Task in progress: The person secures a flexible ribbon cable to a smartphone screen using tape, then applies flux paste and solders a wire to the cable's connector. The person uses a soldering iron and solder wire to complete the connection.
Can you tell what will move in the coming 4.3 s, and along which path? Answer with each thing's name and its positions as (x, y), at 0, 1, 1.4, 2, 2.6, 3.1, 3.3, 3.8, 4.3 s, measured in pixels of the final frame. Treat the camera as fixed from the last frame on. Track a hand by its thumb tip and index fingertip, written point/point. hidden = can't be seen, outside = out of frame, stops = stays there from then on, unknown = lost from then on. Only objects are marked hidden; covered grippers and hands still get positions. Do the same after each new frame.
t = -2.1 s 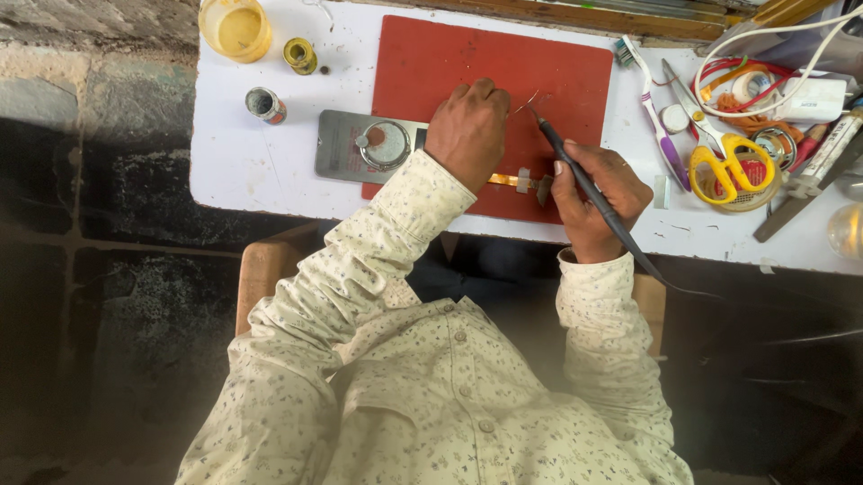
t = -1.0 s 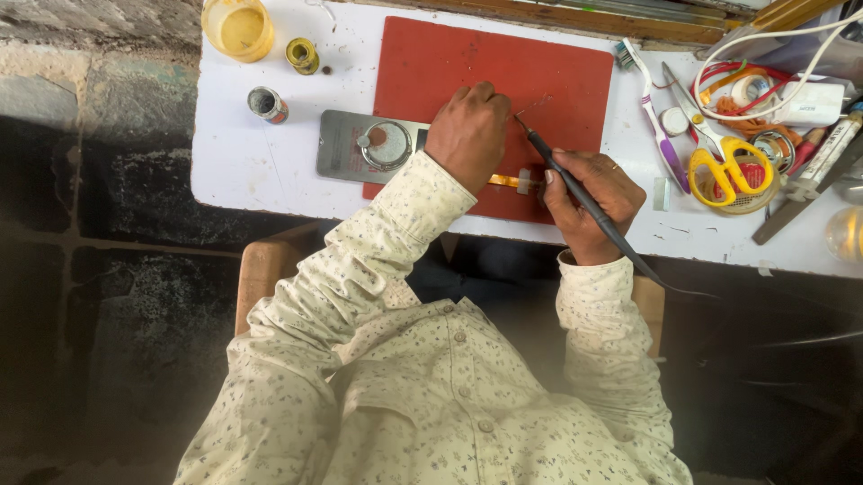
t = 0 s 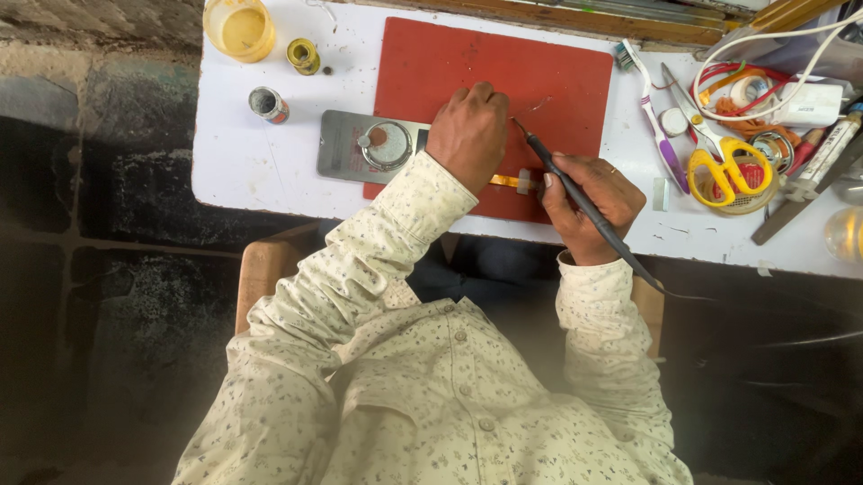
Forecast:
black soldering iron: (587, 205) (588, 205) (591, 204) (606, 200) (638, 193) (607, 186) (615, 190) (659, 186) (614, 208)
thin wire: (531, 110) (533, 112) (527, 114) (526, 115) (537, 97) (544, 154) (535, 159) (529, 128) (521, 113)
left hand: (491, 121)/(495, 118) (492, 121)/(494, 120) (492, 121)/(492, 121) (490, 118)/(490, 121) (509, 114)/(507, 114) (524, 160)/(525, 165) (514, 159)/(512, 164) (495, 136)/(494, 143) (491, 113)/(486, 111)
right hand: (550, 169)/(560, 156) (552, 166)/(561, 154) (558, 164)/(567, 152) (575, 158)/(586, 143) (627, 164)/(645, 139) (550, 166)/(580, 161) (553, 160)/(581, 156) (595, 148)/(635, 137) (599, 182)/(598, 147)

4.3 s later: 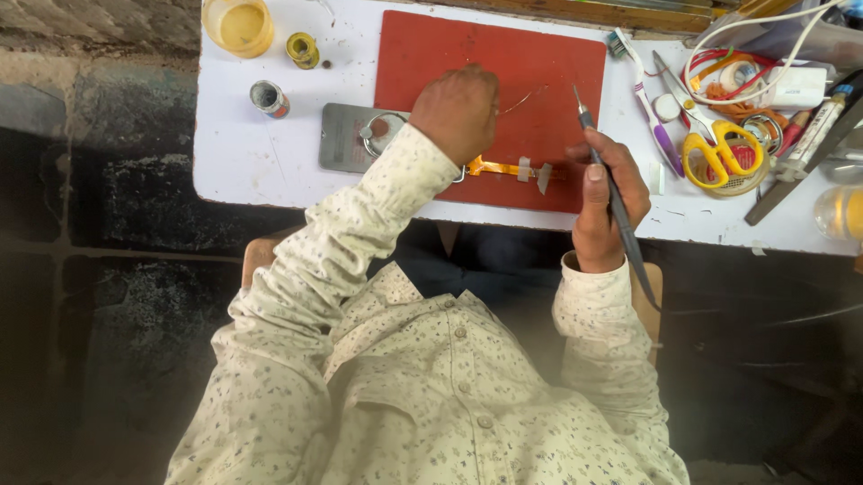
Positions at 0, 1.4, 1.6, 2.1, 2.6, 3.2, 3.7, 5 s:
black soldering iron: (612, 191) (609, 175) (604, 179) (599, 180) (604, 177) stops
thin wire: (516, 104) (540, 89) (541, 89) (540, 87) (542, 87) (538, 91) (538, 89) (531, 96)
left hand: (488, 104)/(482, 103) (499, 95)/(506, 83) stops
right hand: (598, 167)/(595, 133) (575, 137)/(580, 120) (571, 142)/(575, 124) (565, 144)/(570, 125) (570, 140)/(575, 121) (581, 138)/(586, 119) stops

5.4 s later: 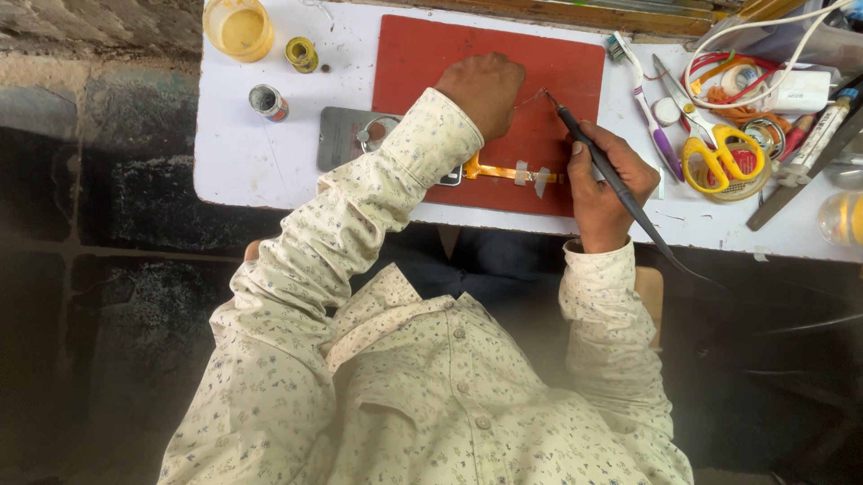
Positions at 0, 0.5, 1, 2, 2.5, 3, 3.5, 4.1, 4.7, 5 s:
black soldering iron: (610, 176) (601, 181) (593, 188) (581, 199) (585, 196) (592, 196) (604, 194) (576, 195) (608, 187) (599, 187)
thin wire: (530, 100) (534, 98) (533, 99) (533, 97) (531, 100) (525, 109) (523, 106) (523, 106) (499, 97) (493, 100)
left hand: (502, 103)/(504, 88) (500, 102)/(503, 91) (501, 105)/(502, 94) (503, 112)/(503, 96) (502, 109)/(503, 95) (499, 108)/(501, 94) (500, 105)/(500, 95) (500, 106)/(500, 96) (481, 97)/(481, 88) (477, 96)/(475, 90)
right hand: (581, 142)/(586, 123) (567, 151)/(572, 133) (561, 152)/(566, 135) (547, 160)/(551, 143) (551, 160)/(558, 141) (561, 159)/(566, 141) (574, 159)/(582, 138) (547, 158)/(555, 141) (579, 150)/(586, 129) (572, 150)/(576, 130)

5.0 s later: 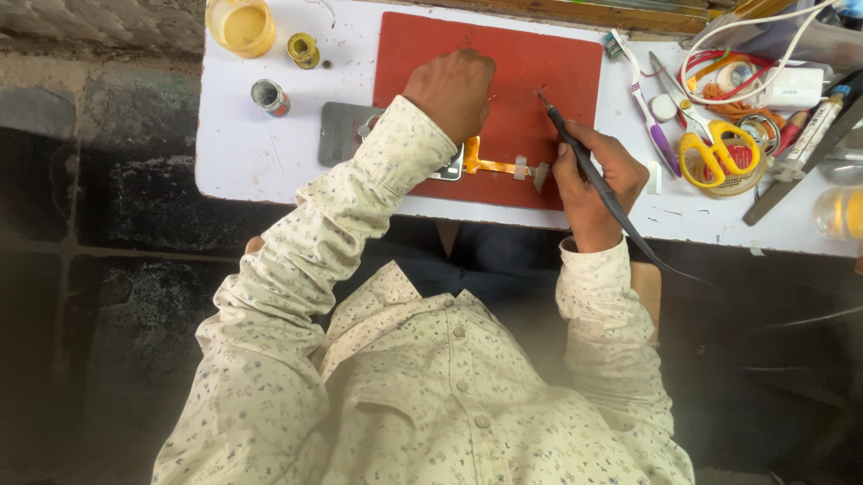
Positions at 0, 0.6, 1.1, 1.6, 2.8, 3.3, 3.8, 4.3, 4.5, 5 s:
black soldering iron: (597, 182) (638, 182) (624, 179) (613, 193) (630, 236) (617, 241) (613, 253) stops
thin wire: (492, 97) (533, 147) hidden hidden hidden hidden hidden hidden hidden hidden
left hand: (476, 94)/(474, 88) (510, 151)/(511, 152) (502, 170)/(506, 169) (525, 192)/(532, 154) (512, 181)/(513, 172) stops
right hand: (570, 146)/(575, 126) (618, 155)/(616, 129) (560, 161)/(604, 143) (553, 170)/(602, 161) (594, 216)/(624, 223) (608, 228)/(618, 211) (579, 224)/(596, 217) (574, 224)/(587, 215) stops

